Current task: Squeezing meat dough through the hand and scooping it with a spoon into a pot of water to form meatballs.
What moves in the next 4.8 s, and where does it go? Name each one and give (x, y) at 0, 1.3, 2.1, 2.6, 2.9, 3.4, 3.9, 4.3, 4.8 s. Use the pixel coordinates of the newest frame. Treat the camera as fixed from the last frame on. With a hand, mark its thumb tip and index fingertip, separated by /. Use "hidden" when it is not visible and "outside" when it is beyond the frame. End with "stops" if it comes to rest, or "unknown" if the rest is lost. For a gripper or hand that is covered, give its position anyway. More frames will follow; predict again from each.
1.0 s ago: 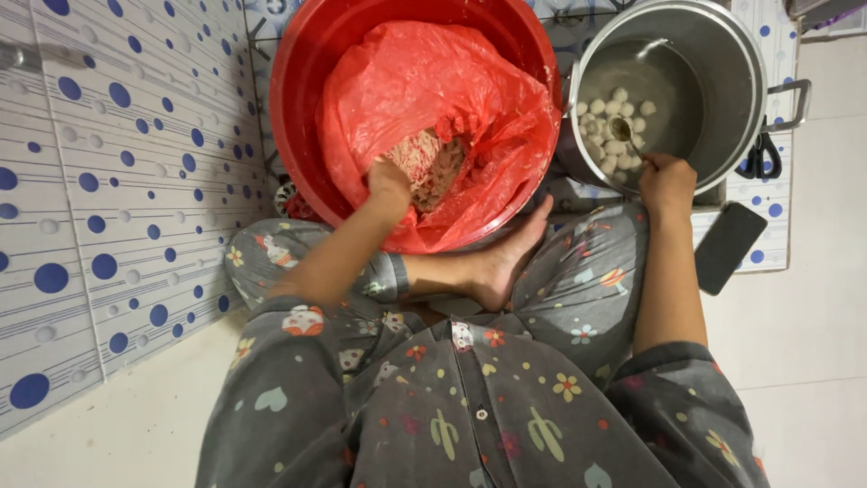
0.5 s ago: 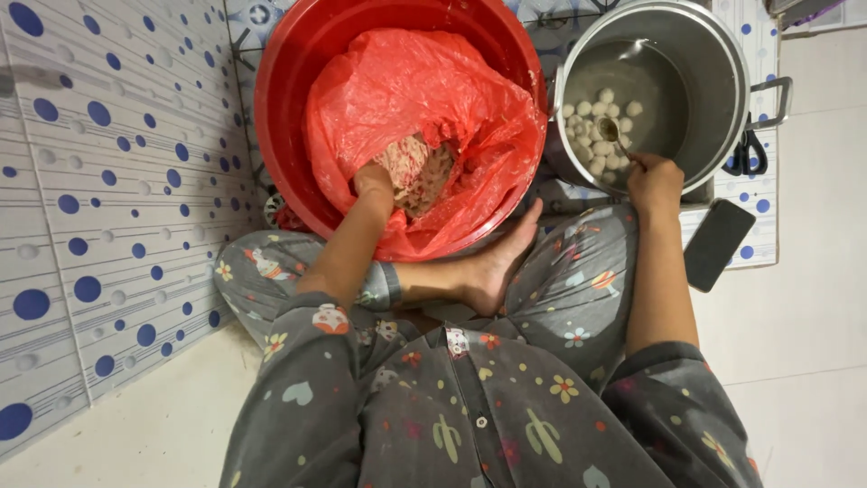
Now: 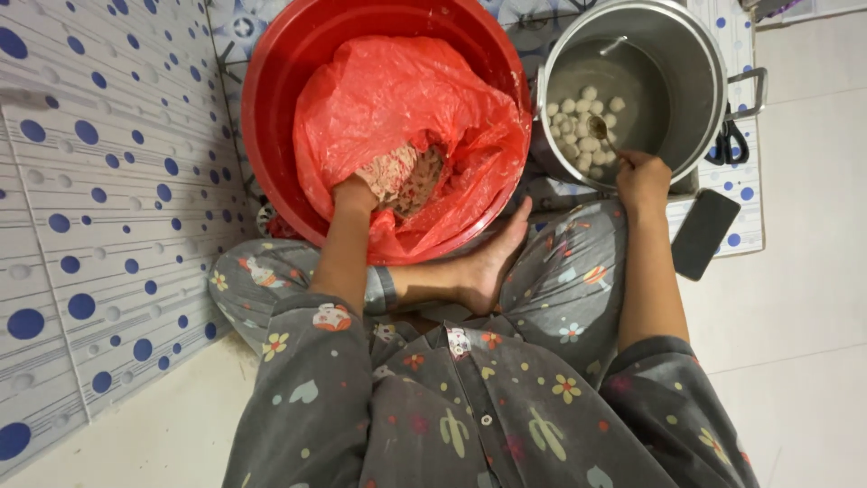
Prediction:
gold metal spoon: (607, 140) (616, 140) (618, 141) (619, 140) (620, 140) (619, 141) (620, 139) (622, 138) (634, 107)
handful of meat dough: (383, 176) (434, 162) (432, 180) (441, 184) (444, 187) (447, 184) (449, 180) (444, 176) (443, 167)
left hand: (379, 189)/(365, 179) (444, 165)/(436, 153) (450, 166)/(435, 162) (458, 171)/(448, 158) (456, 149)/(457, 166) (475, 173)/(456, 174) (476, 173)/(465, 161) (463, 154)/(461, 160) (487, 163)/(460, 166)
right hand: (623, 159)/(618, 152) (634, 158)/(627, 149) (634, 159)/(628, 150) (635, 158)/(630, 149) (635, 158)/(631, 151) (635, 159)/(630, 151) (636, 160)/(632, 151) (637, 159)/(633, 150) (642, 151)/(635, 142)

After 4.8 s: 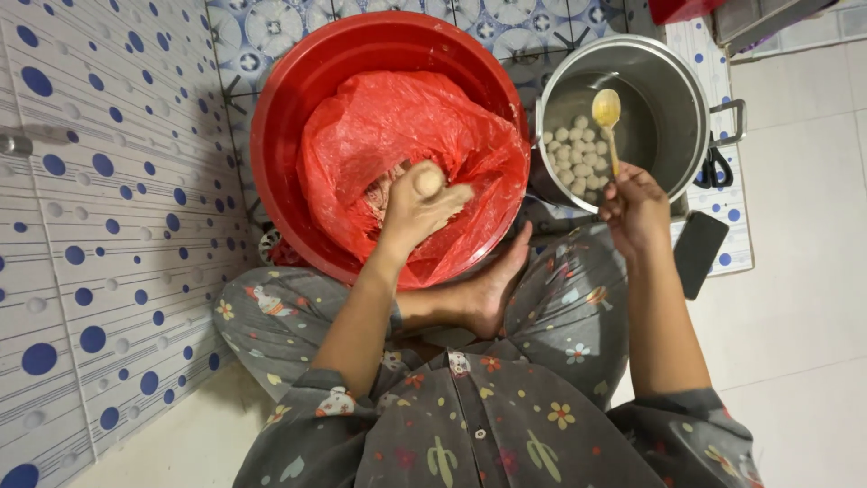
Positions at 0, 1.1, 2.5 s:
gold metal spoon: (611, 133) (470, 205) (601, 156)
left hand: (476, 186)/(451, 189) (461, 180)/(460, 182) (427, 209)/(426, 206)
right hand: (620, 173)/(614, 164) (500, 225)/(490, 218) (614, 172)/(609, 169)

